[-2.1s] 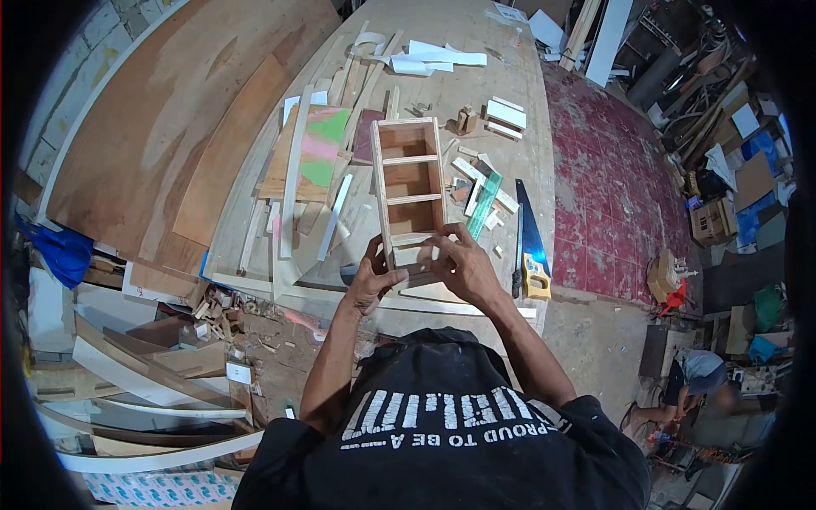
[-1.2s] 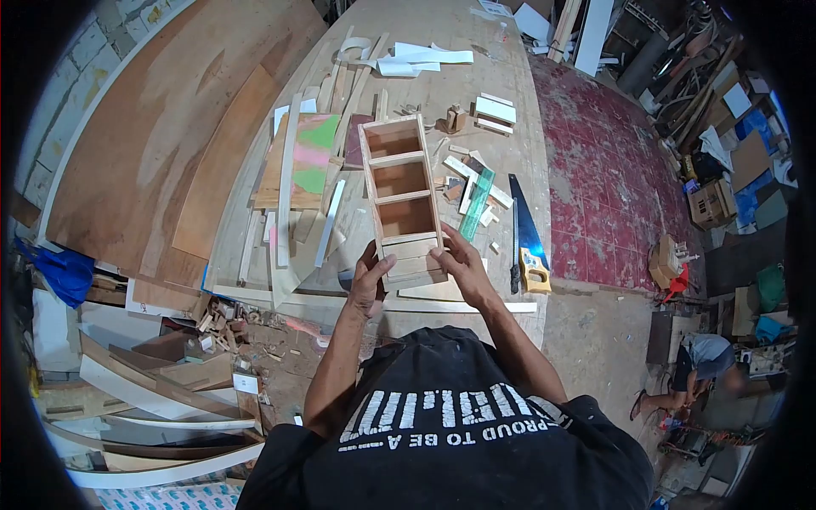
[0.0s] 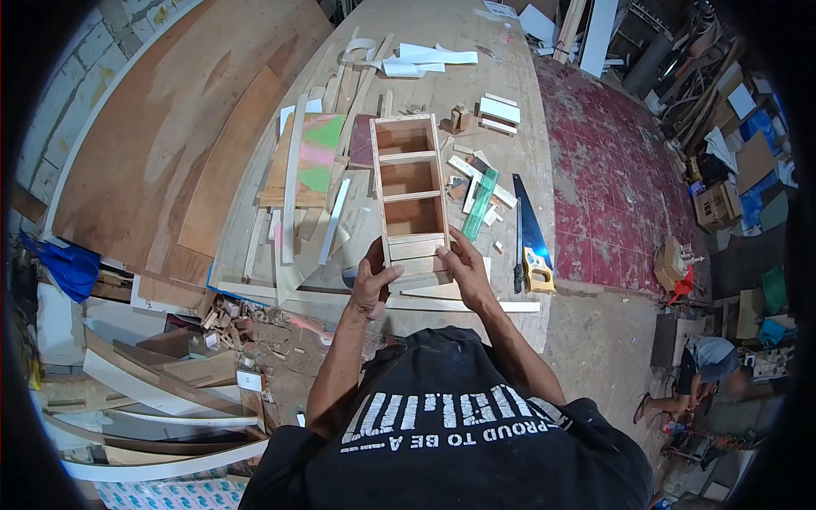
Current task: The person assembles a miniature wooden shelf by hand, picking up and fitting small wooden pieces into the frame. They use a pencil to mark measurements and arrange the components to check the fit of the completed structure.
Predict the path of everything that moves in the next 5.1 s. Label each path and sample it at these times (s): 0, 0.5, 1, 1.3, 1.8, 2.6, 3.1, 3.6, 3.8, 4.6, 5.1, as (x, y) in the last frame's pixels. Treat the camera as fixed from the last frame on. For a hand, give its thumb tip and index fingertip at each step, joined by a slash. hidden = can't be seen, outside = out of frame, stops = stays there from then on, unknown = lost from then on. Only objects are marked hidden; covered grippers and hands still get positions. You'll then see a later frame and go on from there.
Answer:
miniature wooden shelf frame: (411, 196) (421, 196) (420, 193) (423, 175) (416, 172) (431, 184) (476, 190) (475, 190) (472, 202) (462, 209) (381, 256)
small wooden drawer box: (417, 250) (425, 249) (428, 248) (431, 250) (430, 249) (428, 246) (442, 235) (433, 240) (430, 246) (426, 247) hidden
small wooden drawer box: (418, 265) (426, 265) (430, 264) (432, 264) (433, 264) (428, 262) (432, 249) (424, 251) (420, 258) (415, 261) hidden
right hand: (441, 249)/(445, 227) (446, 249)/(453, 224) (454, 262)/(465, 234) (453, 259)/(463, 221) (456, 250)/(456, 222) (466, 230)/(461, 209) (475, 231)/(481, 215) (462, 244)/(481, 223) (460, 251)/(479, 232) (457, 249)/(465, 228) (425, 267)/(438, 228)

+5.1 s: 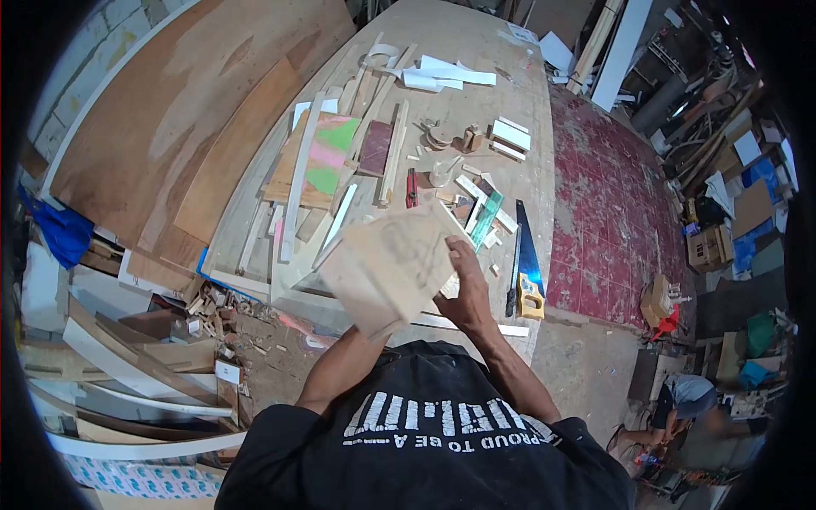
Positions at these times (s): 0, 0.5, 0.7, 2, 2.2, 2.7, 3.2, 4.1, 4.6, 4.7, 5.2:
miniature wooden shelf frame: (389, 268) (379, 271) (371, 277) (426, 236) (463, 254) (449, 254) (449, 250) (446, 201) (411, 193) (412, 196) (424, 209)
small wooden drawer box: hidden hidden hidden hidden (408, 284) (393, 292) (390, 293) (377, 287) (350, 297) (350, 298) (366, 283)
small wooden drawer box: hidden hidden hidden hidden (400, 277) (385, 288) (381, 290) (359, 297) (333, 308) (333, 308) (355, 296)
left hand: (391, 244)/(423, 231) (396, 272)/(418, 263) (391, 271)/(413, 261) (413, 280)/(421, 266) (415, 282)/(413, 262) (393, 289)/(385, 276) (393, 287)/(385, 275) (343, 290)/(353, 273) (315, 306)/(326, 287) (314, 306)/(324, 286) (345, 297)/(342, 264)
right hand: (430, 283)/(450, 249) (420, 294)/(428, 266) (415, 309)/(416, 267) (440, 325)/(465, 251) (430, 330)/(438, 271) (430, 303)/(455, 262) (436, 292)/(461, 251) (441, 232)/(459, 211) (409, 225)/(424, 201) (412, 228)/(425, 204) (430, 241)/(439, 211)

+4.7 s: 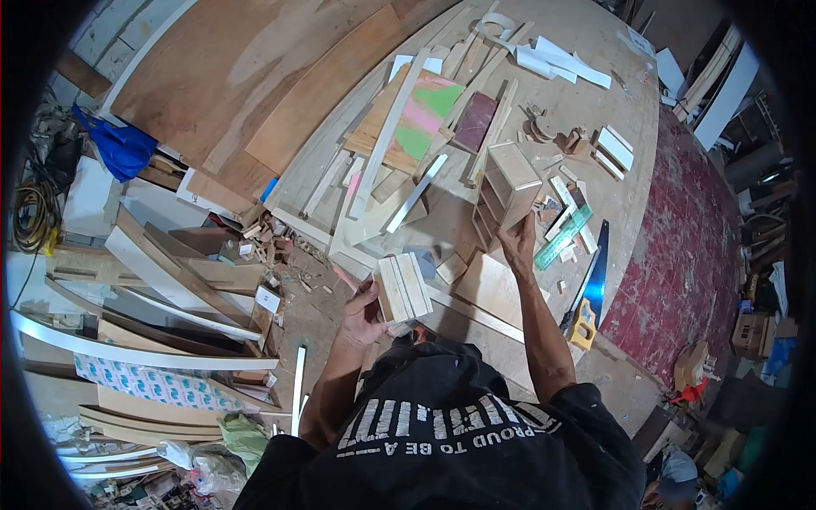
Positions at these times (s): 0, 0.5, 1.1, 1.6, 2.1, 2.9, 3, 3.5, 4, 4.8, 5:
miniature wooden shelf frame: (506, 194) (516, 211) (499, 203) (505, 205) stops
small wooden drawer box: (412, 284) (434, 279) (446, 274) (438, 284) (450, 277) (515, 303) (513, 304) (492, 304) (492, 304) (493, 310) (496, 309)
small wooden drawer box: (391, 291) (419, 290) (432, 285) (430, 295) (443, 284) (472, 300) (468, 300) (473, 306) (475, 305) (472, 308) (477, 314)
left hand: (372, 285)/(388, 264) (408, 290)/(414, 250) (430, 303)/(425, 253) (423, 295)/(417, 262) (442, 279)/(438, 255) (466, 312)/(470, 282) (463, 313)/(468, 282) (477, 321)/(484, 287) (483, 322)/(486, 292) (479, 329)/(486, 294) (479, 332)/(487, 297)
right hand: (496, 224)/(516, 202) (510, 243)/(528, 214) (500, 236)/(512, 212) (506, 236)/(514, 205) (488, 271)/(493, 252) (524, 306)/(520, 296) (520, 308)/(519, 301) (499, 303)/(496, 299) (496, 303)/(494, 293) (491, 331)/(500, 300) (492, 328)/(505, 296)

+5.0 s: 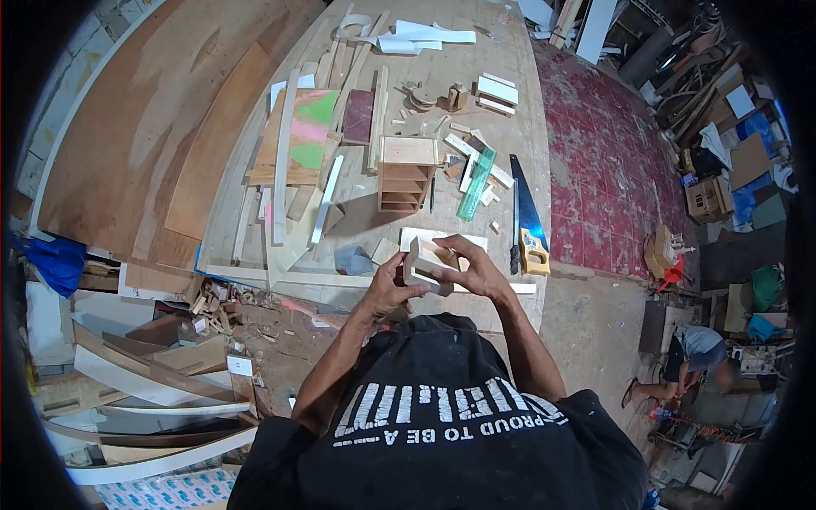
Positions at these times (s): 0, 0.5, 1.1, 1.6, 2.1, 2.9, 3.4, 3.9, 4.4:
small wooden drawer box: (433, 261) (431, 260) (427, 268) (433, 254) (441, 258) (447, 258) (450, 261) (447, 258) (438, 256)
small wooden drawer box: (418, 273) (413, 269) (425, 283) (431, 272) (439, 275) (444, 274) (446, 276) (440, 274) (426, 263)
left hand: (427, 289)/(421, 256) (423, 284)/(416, 254) (418, 290)/(412, 249) (424, 272)/(417, 249) (431, 268)/(426, 257) (437, 273)/(432, 257) (438, 278)/(433, 263) (434, 274)/(434, 262) (437, 265)/(429, 247)
right hand: (437, 278)/(436, 247) (433, 285)/(432, 248) (433, 294)/(432, 244) (446, 281)/(449, 239) (452, 275)/(451, 249) (458, 280)/(457, 248) (458, 284)/(460, 255) (453, 278)/(453, 255) (443, 278)/(446, 249)

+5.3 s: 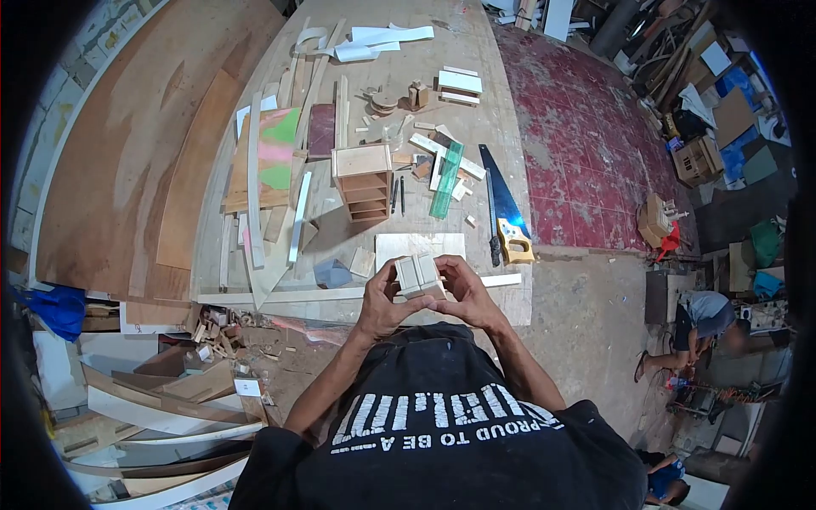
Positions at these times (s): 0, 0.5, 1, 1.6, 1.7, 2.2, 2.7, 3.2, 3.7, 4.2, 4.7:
miniature wooden shelf frame: (363, 182) (363, 182) (363, 179) (351, 184) (356, 192) (354, 225) (361, 197) (359, 197) (358, 193) (359, 183) (359, 183)
small wooden drawer box: (427, 273) (430, 267) (438, 251) (436, 255) (438, 256) (437, 257) (437, 255) (425, 250) (400, 226) (368, 213) (354, 211)
small wooden drawer box: (408, 277) (419, 276) (432, 260) (430, 265) (432, 265) (432, 266) (433, 264) (421, 258) hidden hidden hidden
left hand: (430, 301)/(417, 262) (405, 291)/(389, 257) (351, 219)/(336, 185) (342, 224)/(336, 219) (347, 225)/(343, 221) (342, 240)/(336, 248) (352, 200)/(342, 213) (349, 203)/(330, 204) (356, 243)/(345, 216) (349, 238)/(341, 224) (345, 220)/(340, 206)
right hand: (431, 309)/(432, 264) (429, 292)/(437, 260) (443, 270)/(449, 241) (444, 272)/(446, 246) (445, 273)/(447, 246) (445, 275)/(447, 248) (444, 274)/(447, 246) (436, 269)/(436, 241) (393, 242)/(403, 227) (371, 228)/(379, 203) (358, 221)/(363, 204)

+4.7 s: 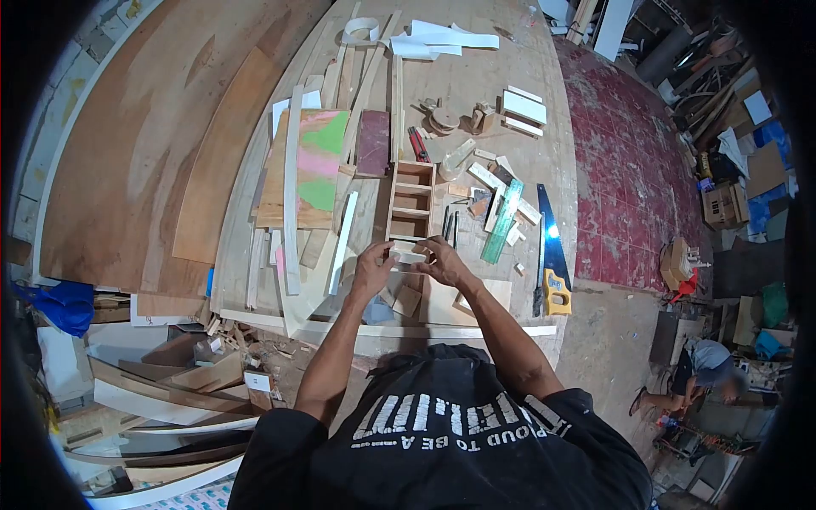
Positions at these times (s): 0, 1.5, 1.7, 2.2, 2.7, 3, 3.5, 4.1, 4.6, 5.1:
right hand: (413, 268)/(419, 246) (425, 249)/(422, 242) (424, 252)/(421, 244) (423, 252)/(423, 242) (425, 254)/(424, 241) (423, 254)/(424, 243) (422, 252)/(427, 243) (472, 297)/(477, 287) (481, 316)/(486, 298) (484, 309)/(490, 294)

